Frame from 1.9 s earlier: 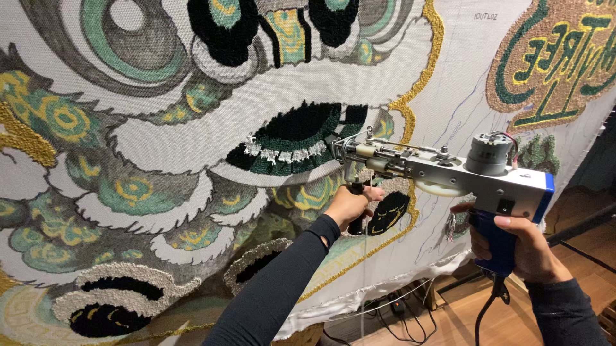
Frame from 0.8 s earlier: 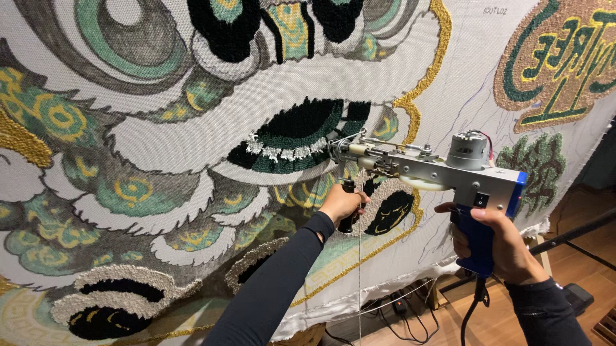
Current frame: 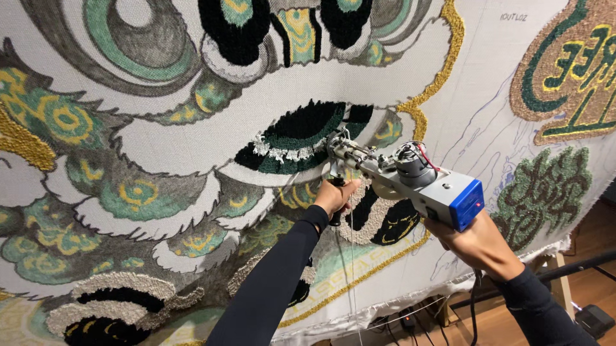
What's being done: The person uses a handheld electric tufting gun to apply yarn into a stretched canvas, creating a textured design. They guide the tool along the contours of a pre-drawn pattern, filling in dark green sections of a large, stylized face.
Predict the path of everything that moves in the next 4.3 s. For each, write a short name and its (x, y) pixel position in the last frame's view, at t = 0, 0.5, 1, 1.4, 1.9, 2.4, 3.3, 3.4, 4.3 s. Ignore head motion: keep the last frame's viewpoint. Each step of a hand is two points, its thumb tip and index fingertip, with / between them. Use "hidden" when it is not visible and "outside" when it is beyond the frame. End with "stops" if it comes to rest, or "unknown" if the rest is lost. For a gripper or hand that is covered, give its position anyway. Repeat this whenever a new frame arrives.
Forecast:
silver and blue tufting gun: (416, 185) (414, 188) (417, 188) (419, 187) (449, 186) (488, 202) (461, 187) (456, 185) (424, 178)
left hand: (360, 182)/(358, 187) (356, 182)/(353, 180) (355, 182)/(357, 180) (355, 181)/(354, 179) (360, 191)/(370, 180) (385, 209)/(389, 211) (378, 200)/(375, 206) (377, 195)/(372, 203) (360, 174)/(359, 180)
right hand: (425, 223)/(428, 211) (424, 226)/(426, 214) (425, 227)/(428, 219) (428, 224)/(431, 227) (466, 223)/(439, 217) (530, 247)/(475, 236) (488, 221)/(450, 222) (481, 219)/(449, 219) (436, 215)/(440, 216)

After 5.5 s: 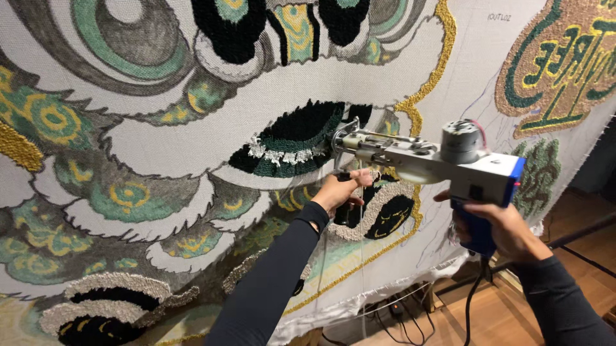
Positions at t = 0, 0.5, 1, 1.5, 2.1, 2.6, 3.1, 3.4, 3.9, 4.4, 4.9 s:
silver and blue tufting gun: (445, 169) (491, 188) (471, 206) (467, 220) (481, 217) (476, 218) (471, 204) (464, 198) (460, 194) (450, 185) (425, 178)
left hand: (363, 175)/(368, 172) (389, 189)/(391, 193) (376, 199)/(376, 205) (385, 214)/(364, 228) (387, 216)/(377, 197) (378, 218)/(379, 215) (383, 206)/(375, 214) (379, 202)/(369, 212) (375, 199)/(366, 209) (368, 190)/(361, 199) (338, 180)/(330, 180)
right hand: (465, 205)/(440, 198) (529, 223)/(473, 220) (516, 235)/(480, 236) (495, 253)/(466, 266) (504, 251)/(488, 257) (505, 252)/(483, 259) (489, 237)/(480, 249) (482, 230)/(475, 243) (476, 223)/(470, 239) (462, 214)/(464, 229) (431, 207)/(434, 203)

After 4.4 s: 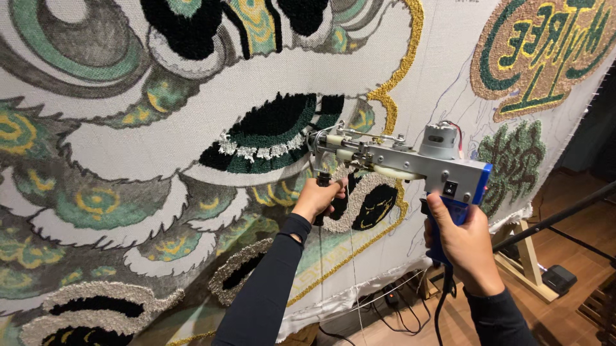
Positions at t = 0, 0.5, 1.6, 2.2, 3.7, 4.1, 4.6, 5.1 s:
silver and blue tufting gun: (424, 169) (398, 163) (388, 161) (404, 161) (455, 173) (443, 170) (436, 166) (403, 152)
left hand: (345, 180)/(340, 189) (314, 171)/(307, 172) (305, 168)/(299, 170) (329, 169)/(321, 175) (365, 183)/(365, 182) (356, 188)/(360, 192) (349, 187)/(351, 194) (333, 170)/(329, 174)
right hand: (432, 197)/(436, 212) (400, 193)/(405, 188) (387, 192)/(394, 194) (403, 191)/(402, 188) (473, 203)/(450, 203) (459, 199)/(435, 197) (449, 195)/(430, 196) (400, 178)/(409, 185)

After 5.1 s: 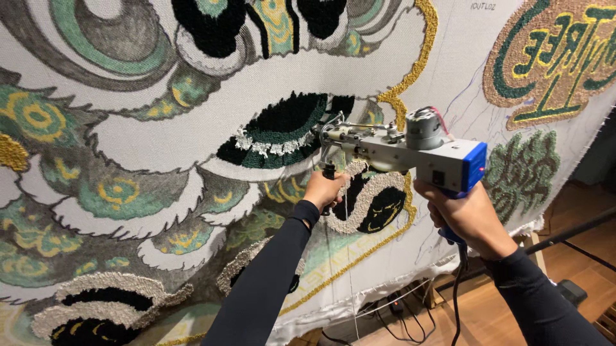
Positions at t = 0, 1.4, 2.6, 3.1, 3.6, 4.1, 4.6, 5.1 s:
silver and blue tufting gun: (420, 161) (415, 164) (454, 170) (445, 165) (418, 158) (414, 159) (421, 163) (472, 157)
left hand: (347, 176)/(343, 179) (342, 167)/(341, 171) (371, 183)/(369, 190) (362, 183)/(365, 188) (348, 169)/(347, 171) (344, 161)/(347, 158) (350, 166)/(348, 157) (372, 172)/(378, 177)
right hand: (418, 187)/(427, 193) (416, 191)/(426, 205) (465, 200)/(461, 210) (453, 193)/(458, 208) (419, 184)/(430, 194) (414, 186)/(425, 198) (419, 190)/(427, 203) (485, 188)/(464, 187)

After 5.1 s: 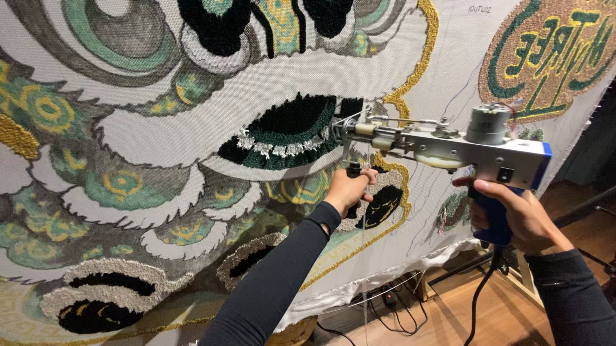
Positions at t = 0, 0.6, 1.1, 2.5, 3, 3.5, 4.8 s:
silver and blue tufting gun: (466, 156) (457, 163) (445, 158) (406, 159) (409, 159) (414, 160) (455, 159)
left hand: (370, 170)/(376, 174) (373, 179)/(374, 184) (369, 174)/(365, 182) (342, 159)/(341, 163) (344, 157)/(342, 156) (347, 162)/(344, 154) (372, 173)/(371, 177)
right hand: (478, 185)/(458, 184) (469, 190)/(462, 198) (455, 185)/(454, 195) (406, 183)/(415, 195) (409, 185)/(422, 200) (416, 186)/(426, 201) (466, 188)/(453, 188)

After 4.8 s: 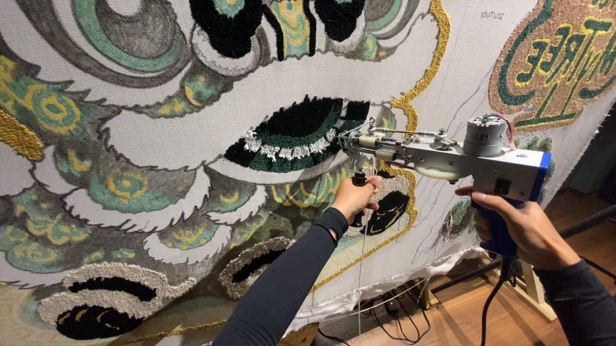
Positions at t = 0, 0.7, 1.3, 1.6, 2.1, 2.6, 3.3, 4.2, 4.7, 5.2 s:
silver and blue tufting gun: (466, 167) (421, 159) (416, 165) (414, 167) (416, 167) (428, 168) (485, 172) (448, 166) (409, 168) (408, 166)
left hand: (379, 179)/(377, 183) (352, 165)/(350, 167) (348, 163)/(349, 167) (347, 162)/(346, 158) (347, 159)/(348, 154) (354, 163)/(352, 158) (390, 178)/(383, 184) (370, 169)/(365, 175) (352, 165)/(350, 166) (348, 161)/(350, 158)
right hand: (479, 197)/(464, 197) (420, 187)/(428, 193) (417, 192)/(426, 200) (416, 196)/(424, 204) (417, 193)/(427, 204) (431, 196)/(425, 193) (497, 204)/(476, 196) (455, 192)/(447, 191) (420, 197)/(427, 182) (416, 196)/(417, 169)

